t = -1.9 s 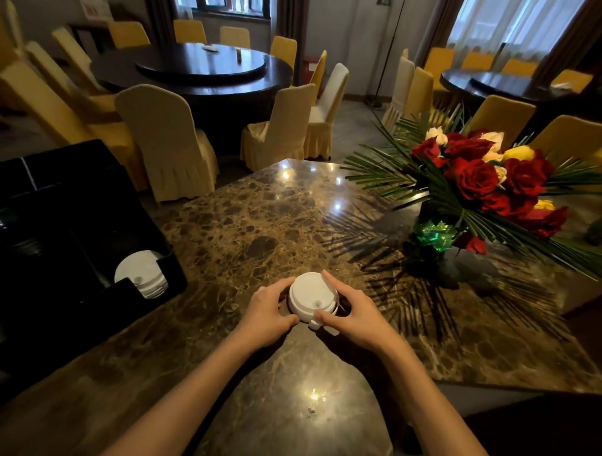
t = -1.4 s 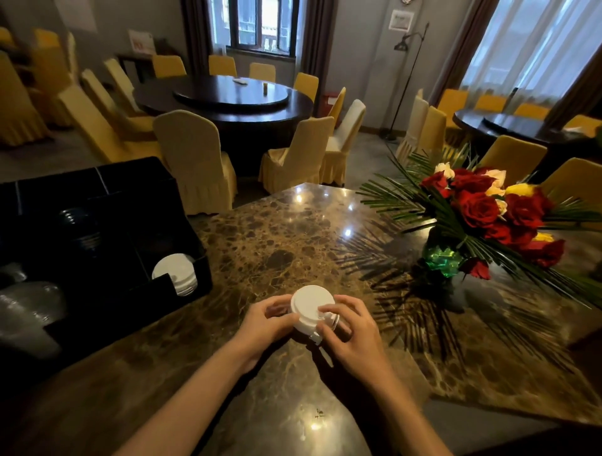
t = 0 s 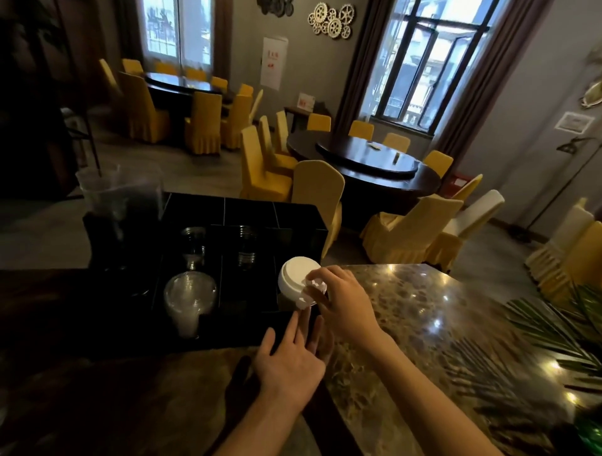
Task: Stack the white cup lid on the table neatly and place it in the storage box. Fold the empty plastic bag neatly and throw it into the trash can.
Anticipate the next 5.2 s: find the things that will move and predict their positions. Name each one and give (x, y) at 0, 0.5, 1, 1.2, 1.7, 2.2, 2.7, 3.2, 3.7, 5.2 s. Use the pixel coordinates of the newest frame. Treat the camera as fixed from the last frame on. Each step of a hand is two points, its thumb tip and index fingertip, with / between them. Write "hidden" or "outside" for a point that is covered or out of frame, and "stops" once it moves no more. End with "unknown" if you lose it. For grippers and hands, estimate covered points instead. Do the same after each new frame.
stack of white cup lids: (301, 279) (293, 293) (293, 297) (292, 297) (293, 302) stops
clear plastic bag: hidden hidden outside outside outside outside outside outside (13, 436) outside
left hand: (277, 324)/(306, 310) (264, 334)/(300, 324) (262, 337)/(297, 331) (268, 343)/(298, 339) (230, 338)/(245, 318) outside outside outside outside unknown
right hand: (308, 288)/(306, 277) (297, 300)/(295, 289) (295, 308)/(295, 297) (296, 311)/(292, 293) (257, 310)/(254, 283) (87, 385)/(88, 342) outside outside outside outside

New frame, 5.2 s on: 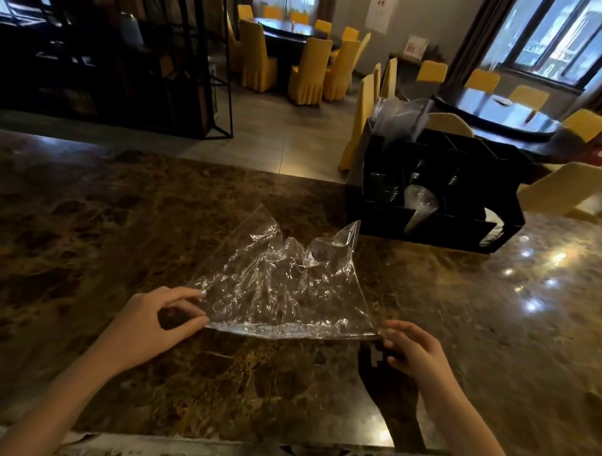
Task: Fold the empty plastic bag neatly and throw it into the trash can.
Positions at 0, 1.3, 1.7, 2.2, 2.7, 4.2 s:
clear plastic bag: (285, 285) (283, 310) (276, 322) (273, 286) (264, 278) (253, 281)
left hand: (206, 324)/(209, 296) (266, 228)/(280, 221) (257, 233)/(268, 229) (217, 215)/(228, 206) (201, 210)/(214, 201) (333, 197)/(334, 202)
right hand: (386, 330)/(382, 327) (341, 208)/(333, 209) (343, 211)/(335, 214) (363, 211)/(356, 218) (356, 212)/(349, 219) (378, 291)/(374, 302)

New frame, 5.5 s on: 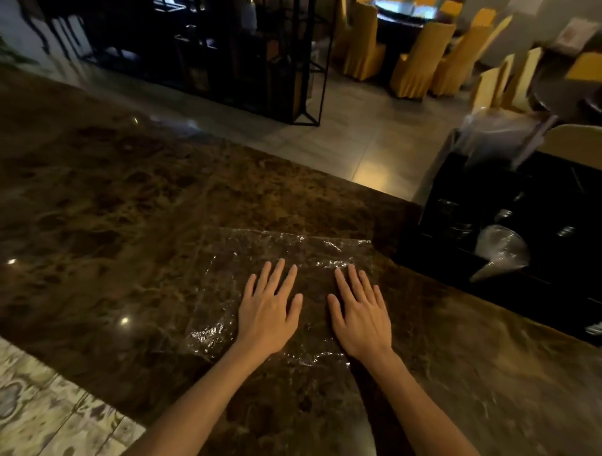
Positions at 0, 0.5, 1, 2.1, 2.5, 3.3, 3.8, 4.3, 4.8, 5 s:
clear plastic bag: (282, 296) (279, 297) (290, 310) (286, 298) (288, 285) (282, 350) (282, 357) (284, 359) stops
left hand: (299, 293)/(291, 266) (259, 289)/(250, 261) (291, 264)/(284, 241) (236, 263)/(235, 252) (227, 269)/(230, 259) (213, 298)/(219, 295) (243, 296)/(252, 287) (275, 332)/(276, 298) (262, 339)/(251, 303) (260, 340)/(246, 302)
right hand: (333, 294)/(341, 267) (333, 294)/(341, 269) (330, 344)/(338, 322) (349, 276)/(347, 275) (360, 274)/(358, 272) (360, 309)/(353, 307) (345, 299)/(335, 289) (277, 322)/(284, 289) (317, 332)/(337, 298) (325, 333)/(346, 300)

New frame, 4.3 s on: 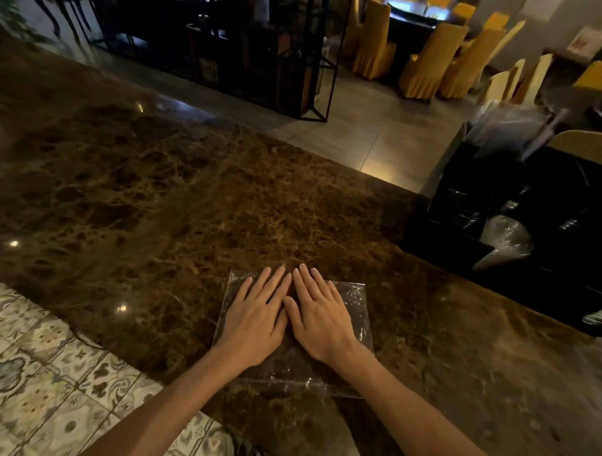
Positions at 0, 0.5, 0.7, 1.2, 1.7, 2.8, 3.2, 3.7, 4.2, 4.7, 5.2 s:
clear plastic bag: (293, 331) (292, 332) (293, 333) (293, 333) (285, 341) (304, 309) (306, 308) (301, 337) (308, 347) (306, 354) (303, 353)
left hand: (286, 306)/(287, 274) (273, 311)/(263, 278) (271, 311)/(258, 277) (298, 299)/(292, 269) (304, 302)/(312, 281) (260, 287)/(265, 281) (257, 290)/(264, 281) (254, 291)/(261, 293) (305, 308)/(308, 284) (297, 342)/(303, 296) (295, 338)/(298, 300)
right hand: (288, 296)/(295, 266) (326, 307)/(345, 277) (333, 308)/(353, 280) (359, 332)/(368, 302) (350, 350)/(364, 316) (350, 310)/(347, 307) (360, 311)/(357, 305) (362, 311)/(357, 318) (374, 316)/(356, 321) (282, 317)/(302, 288) (310, 341)/(330, 307)

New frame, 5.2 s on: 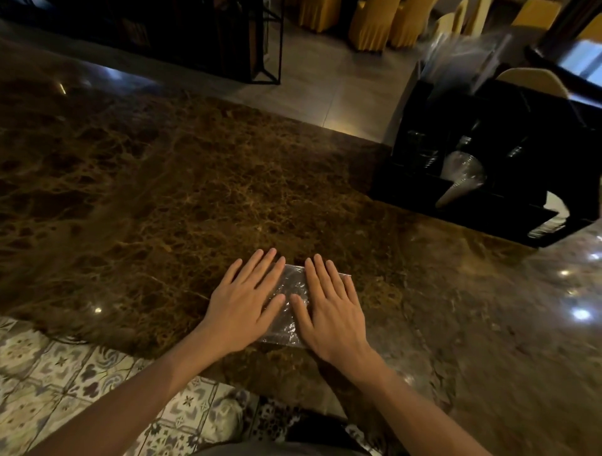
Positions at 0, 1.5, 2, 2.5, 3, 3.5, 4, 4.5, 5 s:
clear plastic bag: (291, 307) (288, 316) (289, 324) (337, 330) (434, 427) outside outside outside outside
left hand: (281, 294)/(279, 259) (302, 282)/(294, 265) (298, 294)/(295, 295) (313, 309)/(318, 306) (386, 417)/(388, 403) outside outside outside outside
right hand: (296, 294)/(310, 260) (332, 339)/(351, 321) (336, 341)/(377, 324) (353, 374)/(350, 370) outside outside outside outside outside

